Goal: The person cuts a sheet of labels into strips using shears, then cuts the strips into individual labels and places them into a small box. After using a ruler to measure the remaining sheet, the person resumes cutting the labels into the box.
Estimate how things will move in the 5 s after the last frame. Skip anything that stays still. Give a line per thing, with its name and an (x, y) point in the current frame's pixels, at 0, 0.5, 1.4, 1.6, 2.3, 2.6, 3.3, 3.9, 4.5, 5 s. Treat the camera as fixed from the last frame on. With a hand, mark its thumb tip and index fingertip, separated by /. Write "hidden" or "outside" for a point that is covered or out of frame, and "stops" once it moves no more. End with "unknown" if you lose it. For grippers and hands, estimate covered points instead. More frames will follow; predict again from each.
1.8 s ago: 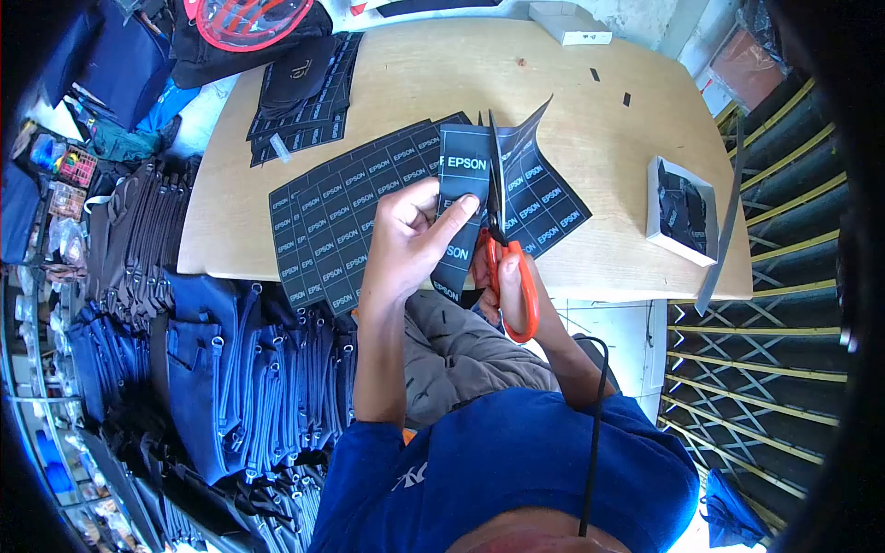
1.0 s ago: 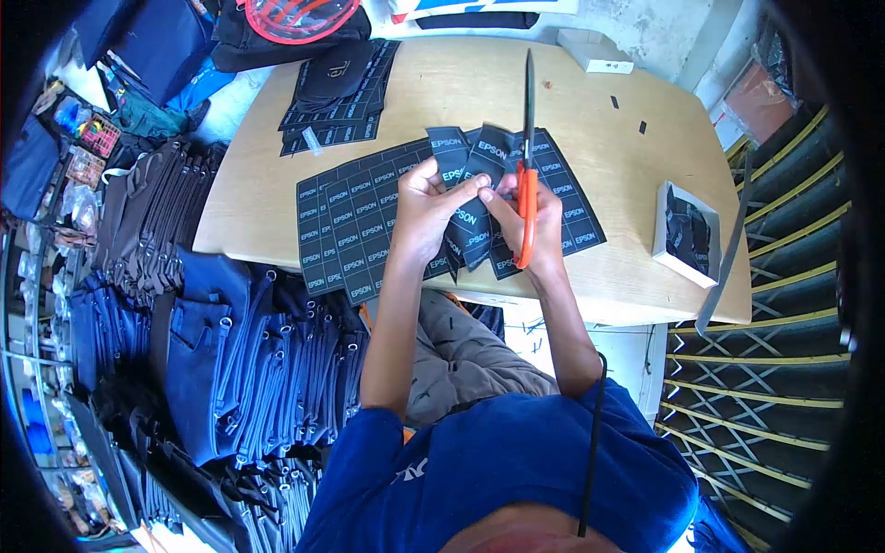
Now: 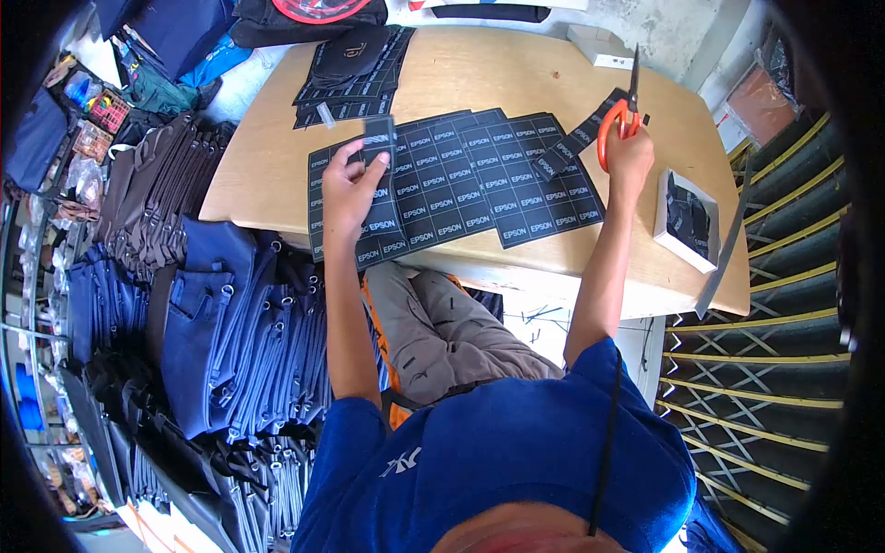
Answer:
orange-handled shears: (629, 108) (497, 145) (492, 143) (471, 158) (476, 234) (460, 258) (468, 262) (493, 225) (497, 208) (499, 305)
black EPSON label strip: (379, 182) (448, 187) (412, 194) (430, 197) (402, 213) (404, 225) (412, 230) (451, 249) (382, 108) (415, 193)
black EPSON label strip: (581, 137) (560, 144) stops
left hand: (385, 157)/(375, 147) (465, 179)/(468, 161) (421, 181)/(417, 159) (439, 203)/(426, 167) (411, 214)/(381, 165) (414, 225)/(391, 165) (422, 215)/(394, 174) (454, 285)/(412, 240) (364, 64)/(359, 53) (420, 236)/(416, 226)
right hand: (612, 123)/(622, 138) (482, 181)/(518, 161) (465, 169)/(494, 175) (435, 193)/(452, 185) (461, 274)/(462, 255) (448, 304)/(446, 267) (435, 288)/(447, 271) (452, 250)/(467, 242) (461, 238)/(475, 234) (484, 332)/(482, 325)

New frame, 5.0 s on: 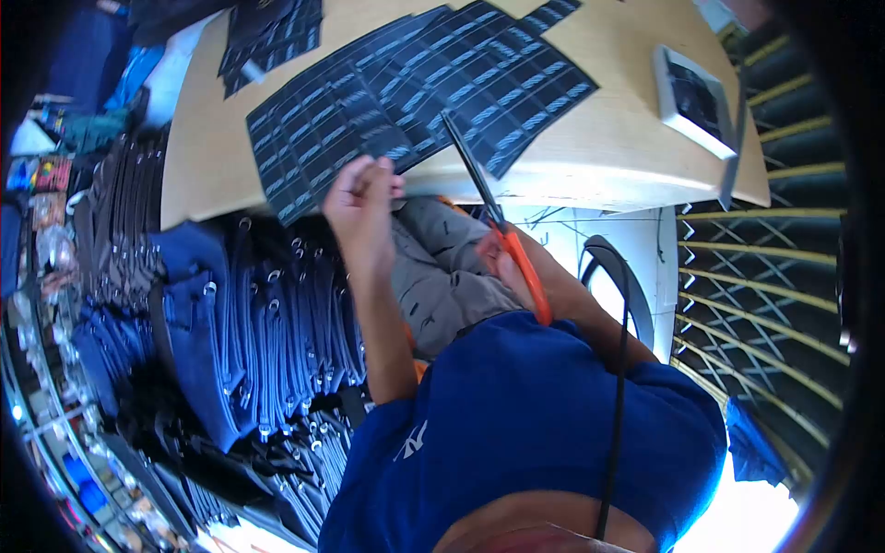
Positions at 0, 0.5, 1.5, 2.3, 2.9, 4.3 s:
orange-handled shears: (501, 224) (501, 259) (477, 251) stops
black EPSON label strip: (365, 118) (385, 158) (376, 160) (374, 162) (372, 162) (391, 164)
left hand: (385, 164)/(378, 155) (411, 206)/(405, 199) (427, 205)/(426, 211) (424, 204)/(425, 203) (420, 202)/(421, 202) (423, 195)/(431, 206)
right hand: (490, 261)/(485, 252) (494, 282)/(490, 286) (475, 267)/(468, 282) (471, 266)/(481, 295) (471, 270)/(491, 303) (475, 267)/(488, 298)

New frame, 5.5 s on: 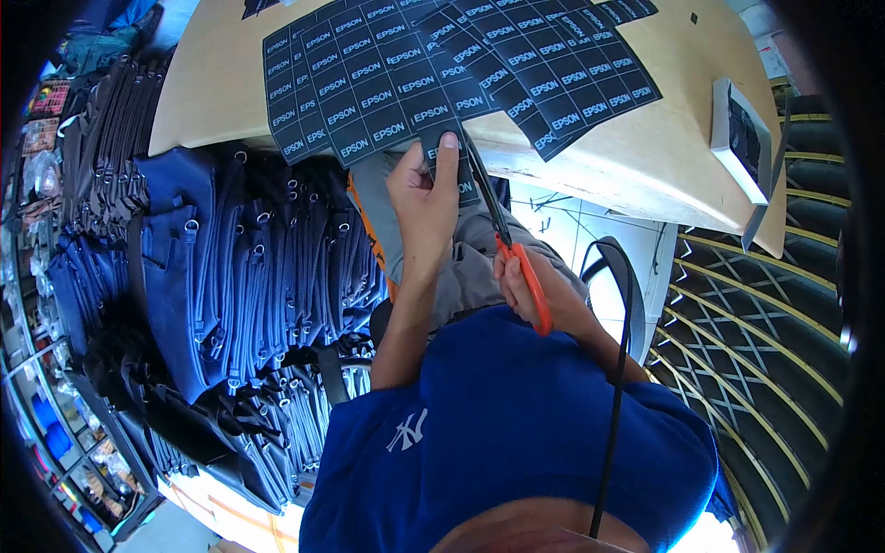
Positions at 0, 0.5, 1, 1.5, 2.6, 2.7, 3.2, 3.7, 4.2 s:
black EPSON label strip: (434, 124) (455, 134) (455, 134) (444, 135) (454, 139) (452, 138) (443, 152) (451, 151) (462, 155)
left hand: (450, 139)/(461, 148) (471, 155)/(481, 163) (472, 155)/(482, 170) (456, 138)/(466, 146) (470, 151)/(480, 157) (455, 142)/(467, 146) (451, 140)/(455, 135) (452, 150)/(466, 160) (459, 150)/(476, 155)
right hand: (506, 257)/(501, 280) (514, 248)/(499, 271) (506, 241)/(507, 279) (507, 246)/(504, 280) (508, 241)/(510, 281) (509, 242)/(513, 280) (513, 263)/(508, 278) (521, 268)/(503, 269) (506, 244)/(509, 275)

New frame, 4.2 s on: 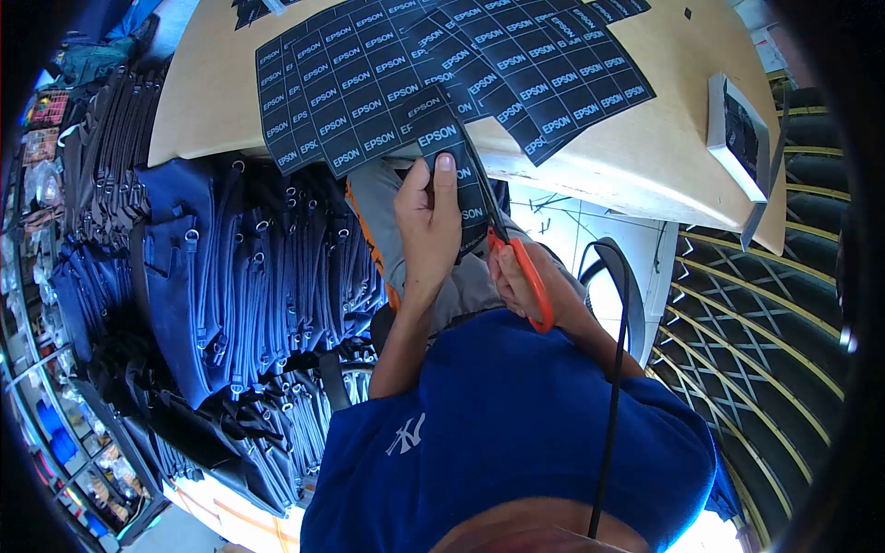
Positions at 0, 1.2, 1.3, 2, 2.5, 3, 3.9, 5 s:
black EPSON label strip: (451, 163) (444, 164) (443, 164) (443, 169) (433, 164) (452, 167) (459, 172) (477, 189)
left hand: (447, 158)/(465, 162) (455, 157)/(436, 193) (456, 158)/(439, 194) (450, 161)/(448, 171) (444, 154)/(442, 149) (464, 163)/(460, 160) (453, 142)/(449, 140) (474, 158)/(471, 149)
right hand: (498, 250)/(502, 280) (524, 273)/(499, 270) (521, 271)/(499, 270) (505, 255)/(510, 281) (502, 267)/(505, 280) (523, 267)/(499, 270) (512, 259)/(512, 282) (511, 252)/(515, 276)

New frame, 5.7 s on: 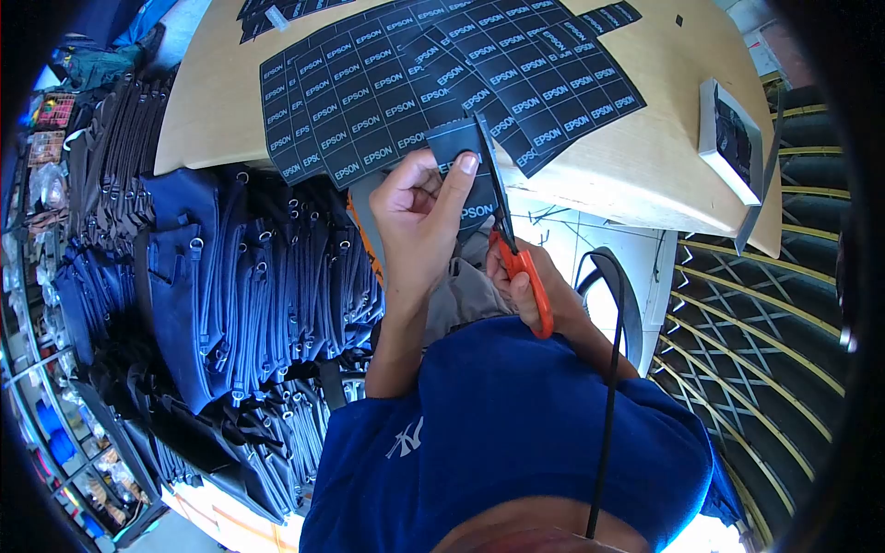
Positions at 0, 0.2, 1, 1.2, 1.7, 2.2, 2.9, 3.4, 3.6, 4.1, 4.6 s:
orange-handled shears: (507, 241) (509, 239) (507, 239) (507, 239) (544, 191) (543, 179) (511, 258) (514, 261) (514, 263) (516, 266) (517, 258)
black EPSON label strip: (472, 212) (475, 215) (472, 210) (472, 209) (470, 218) (443, 255) (414, 239) stops
left hand: (466, 162)/(464, 159) (472, 166)/(469, 158) (471, 162)/(470, 151) (474, 162)/(473, 151) (482, 195)/(484, 184) (469, 204)/(471, 204) (443, 177)/(441, 188) (439, 176)/(436, 183) (436, 173)/(433, 180) (433, 172)/(431, 181) (447, 183)/(444, 189)
right hand: (516, 277)/(502, 276) (504, 269)/(502, 278) (495, 267)/(499, 275) (493, 259)/(496, 278) (503, 243)/(506, 231) (508, 218)/(504, 210) (512, 291)/(498, 288) (513, 297)/(501, 289) (529, 304)/(500, 286) (528, 306)/(504, 283) (531, 295)/(502, 281)

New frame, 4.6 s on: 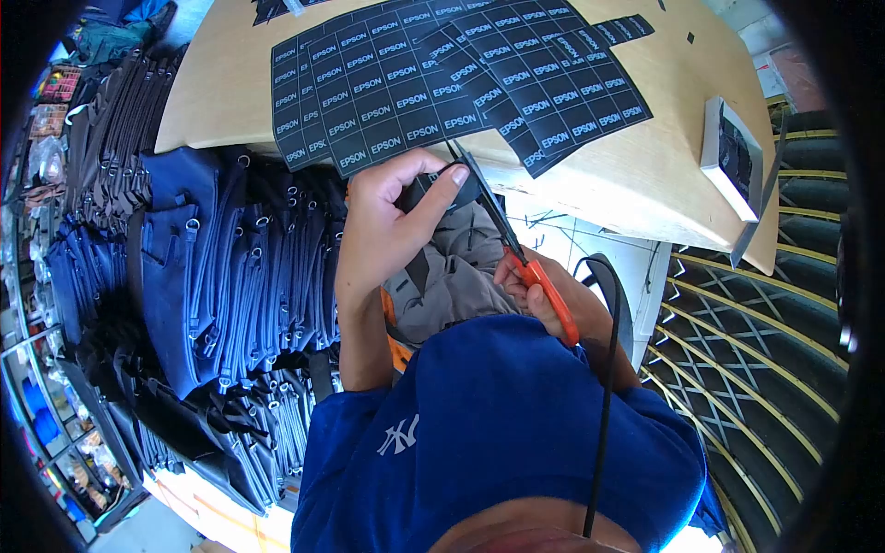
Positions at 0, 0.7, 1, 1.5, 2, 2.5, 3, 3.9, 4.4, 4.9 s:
orange-handled shears: (520, 256) (522, 257) (537, 237) (546, 215) (672, 178) (566, 212) (637, 207) (674, 225) (665, 217) (603, 192)
black EPSON label strip: (420, 235) (427, 238) (424, 244) (489, 263) (442, 195) (481, 204) (515, 168) (421, 29) stops
black EPSON label strip: (596, 37) (596, 37) (596, 37) (596, 37) (596, 37) (596, 37) (596, 37) (615, 30) (627, 45) (495, 262)
left hand: (458, 176)/(453, 182) (460, 174)/(456, 180) (449, 172)/(451, 177) (495, 239)/(497, 217) (418, 252)/(423, 252) (481, 256)/(493, 246) (467, 196)/(466, 193) (637, 35)/(615, 13) (642, 52)/(636, 41) (520, 252)/(535, 215)
right hand: (535, 292)/(502, 278) (515, 276)/(524, 297) (536, 267)/(522, 280) (503, 242)/(512, 239) (620, 179)/(611, 183) (523, 239)/(521, 230) (580, 220)/(595, 220) (640, 228)/(646, 223) (634, 228)/(642, 220) (560, 214)/(569, 198)

